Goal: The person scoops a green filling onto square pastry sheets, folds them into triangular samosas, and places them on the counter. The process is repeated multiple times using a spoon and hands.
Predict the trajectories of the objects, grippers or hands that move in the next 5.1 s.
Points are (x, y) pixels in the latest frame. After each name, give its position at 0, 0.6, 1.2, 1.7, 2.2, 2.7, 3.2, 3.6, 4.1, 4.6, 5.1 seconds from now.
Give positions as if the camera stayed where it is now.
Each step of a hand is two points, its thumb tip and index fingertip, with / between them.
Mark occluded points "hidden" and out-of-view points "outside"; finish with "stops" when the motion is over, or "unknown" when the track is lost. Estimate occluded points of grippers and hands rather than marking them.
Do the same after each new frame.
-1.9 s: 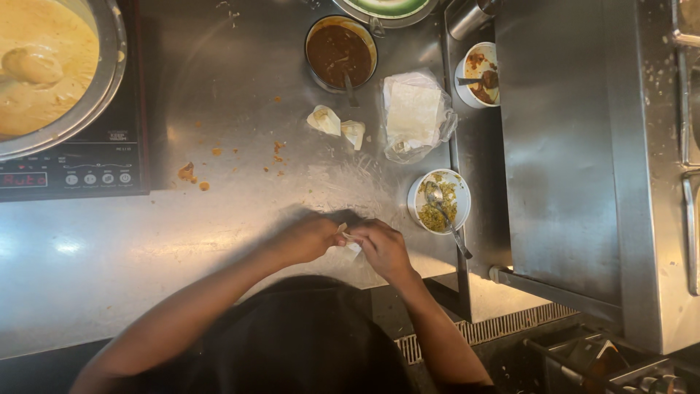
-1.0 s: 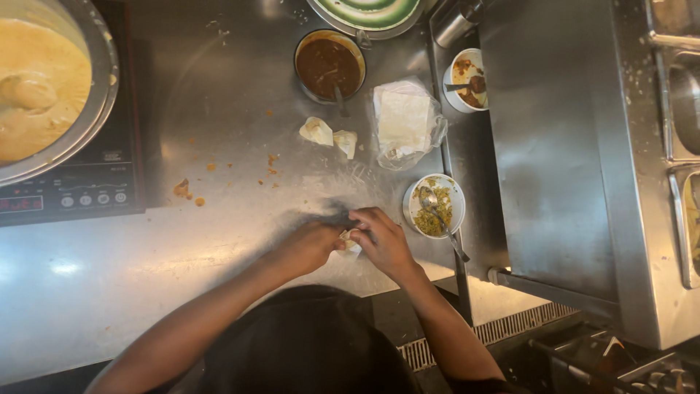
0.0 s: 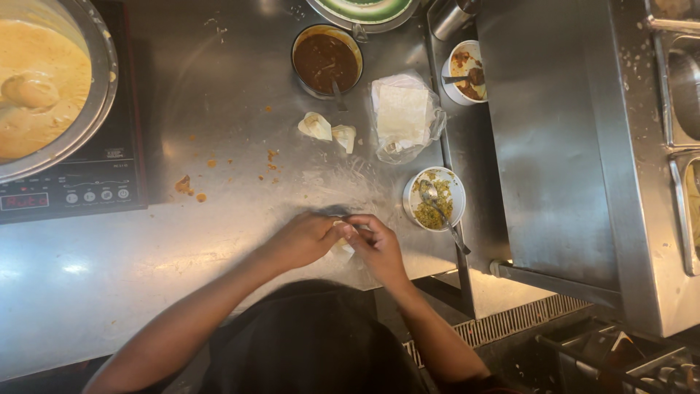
folded samosa pastry: (343, 241) (334, 234) (329, 230) (338, 227) (343, 238) (335, 230) (323, 206) (314, 171) (310, 140) stops
left hand: (348, 226)/(341, 232) (335, 226)/(334, 220) (331, 221)/(331, 212) (337, 224)/(339, 205) (344, 230)/(346, 204) (337, 224)/(340, 200) (312, 200)/(312, 184) (304, 163)/(302, 143) (302, 131)/(304, 112) (302, 142)/(312, 126) (303, 136)/(307, 119)
right hand: (345, 233)/(346, 221) (341, 231)/(341, 226) (337, 231)/(339, 212) (347, 232)/(350, 206) (350, 234)/(363, 198) (342, 228)/(352, 196) (321, 206)/(327, 185) (316, 171)/(319, 156) (312, 147)/(316, 132) stops

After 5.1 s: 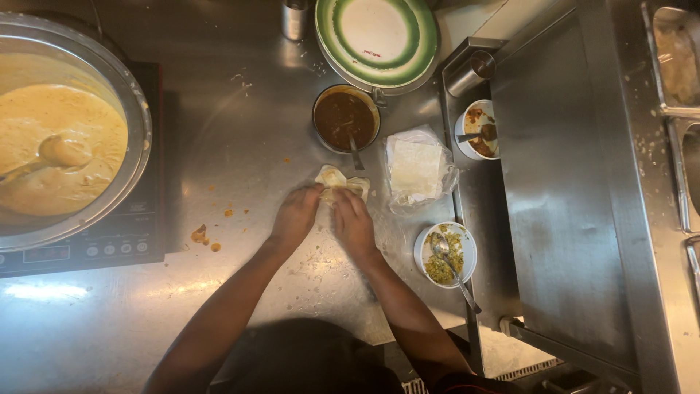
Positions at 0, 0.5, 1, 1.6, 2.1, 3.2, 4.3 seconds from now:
square pastry sheet: (416, 167) (416, 167) (416, 167) (416, 167) (412, 166) (378, 255) (363, 255)
left hand: (321, 196)/(326, 181) (322, 194)/(323, 179) (309, 202)/(311, 184) (271, 277)/(262, 260) (298, 292)/(295, 277) (371, 263)/(375, 257) (344, 302)/(348, 288)
right hand: (333, 203)/(334, 188) (335, 203)/(335, 189) (334, 204)/(337, 188) (429, 249)/(435, 237) (398, 192)/(400, 177) (394, 271)/(389, 264) (426, 304)/(426, 296)

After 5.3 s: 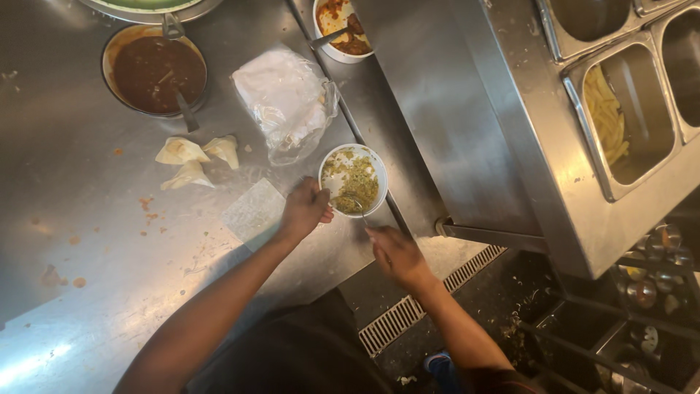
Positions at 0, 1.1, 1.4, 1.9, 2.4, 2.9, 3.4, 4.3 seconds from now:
metal filling spoon: (362, 219) (307, 239) (270, 261) (253, 270) (271, 266) (324, 233) (368, 209) (368, 203)
left hand: (328, 189)/(323, 196) (218, 244)/(216, 241) (231, 239)/(225, 227) (259, 238)/(241, 229) (261, 240)/(243, 217) (266, 243)/(258, 223) (262, 250)/(269, 237) (253, 248)/(254, 235)
right hand: (378, 244)/(370, 229) (362, 228)/(351, 222) (320, 241)/(309, 236) (308, 269)/(298, 255) (320, 265)/(303, 255) (359, 244)/(353, 229) (398, 222)/(391, 210) (269, 244)/(266, 231)

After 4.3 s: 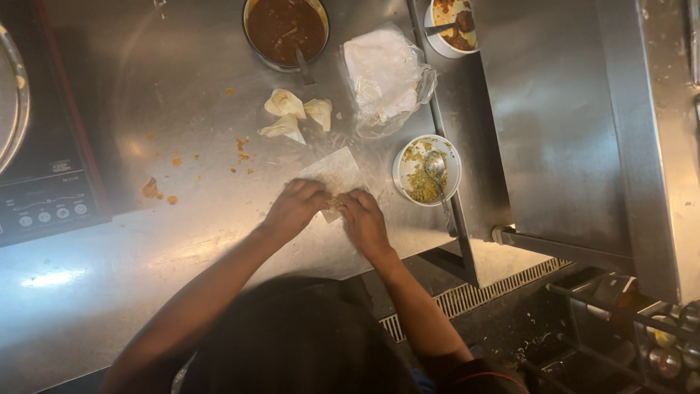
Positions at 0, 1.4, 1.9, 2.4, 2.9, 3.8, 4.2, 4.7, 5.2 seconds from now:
left hand: (326, 207)/(330, 196) (309, 226)/(315, 218) (309, 223)/(313, 216) (324, 226)/(329, 219) (324, 220)/(329, 205) (333, 197)/(331, 189) (334, 188)/(331, 181) (328, 198)/(330, 188) (320, 203)/(331, 188)
right hand: (340, 208)/(341, 195) (340, 226)/(332, 218) (340, 224)/(329, 215) (356, 212)/(357, 206) (337, 212)/(337, 205) (342, 196)/(348, 183) (347, 191)/(349, 179) (336, 199)/(337, 186) (335, 201)/(339, 187)

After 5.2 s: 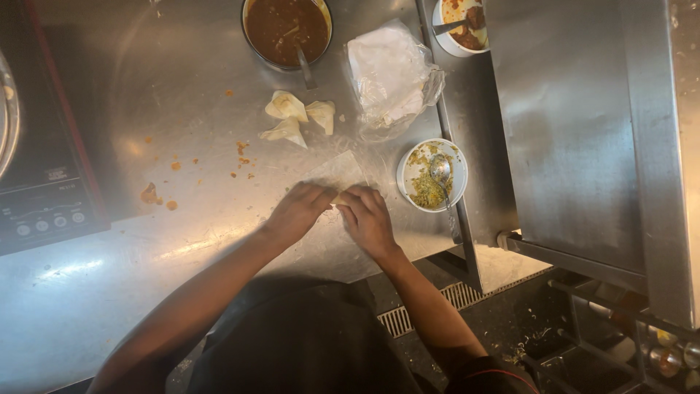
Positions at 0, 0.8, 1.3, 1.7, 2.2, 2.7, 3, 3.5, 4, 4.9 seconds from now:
left hand: (323, 209)/(335, 193) (325, 203)/(326, 186) (331, 200)/(333, 180) (331, 206)/(338, 192) (325, 199)/(332, 198) (334, 186)/(333, 180) (327, 200)/(335, 189) (327, 189)/(336, 184) (332, 177)/(334, 171) (327, 197)/(344, 180)
right hand: (339, 207)/(342, 193) (340, 208)/(345, 190) (339, 208)/(344, 192) (339, 207)/(341, 194) (336, 202)/(338, 195) (342, 191)/(345, 189) (343, 195)/(343, 189) (347, 191)/(343, 185) (352, 180)/(354, 175) (344, 193)/(348, 179)

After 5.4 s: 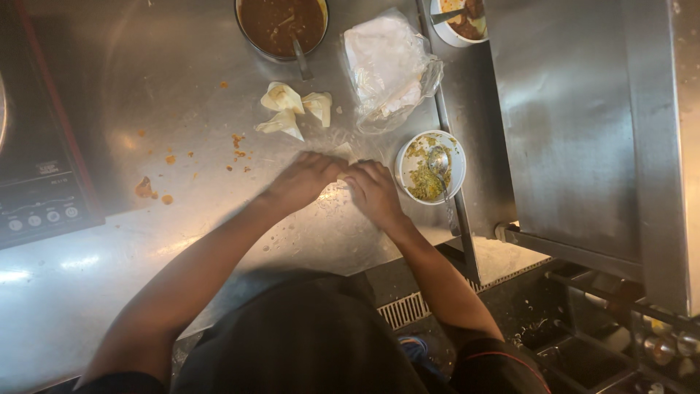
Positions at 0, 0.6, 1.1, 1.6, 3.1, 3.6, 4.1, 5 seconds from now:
left hand: (332, 178)/(348, 164) (327, 184)/(343, 162) (334, 217)/(337, 169) (332, 224)/(329, 166) (278, 268)/(254, 222) (247, 261)/(218, 215) (232, 262)/(205, 220) (224, 274)/(206, 229)
right hand: (346, 177)/(345, 170) (337, 183)/(345, 159) (330, 210)/(351, 167) (329, 212)/(352, 171) outside outside unknown

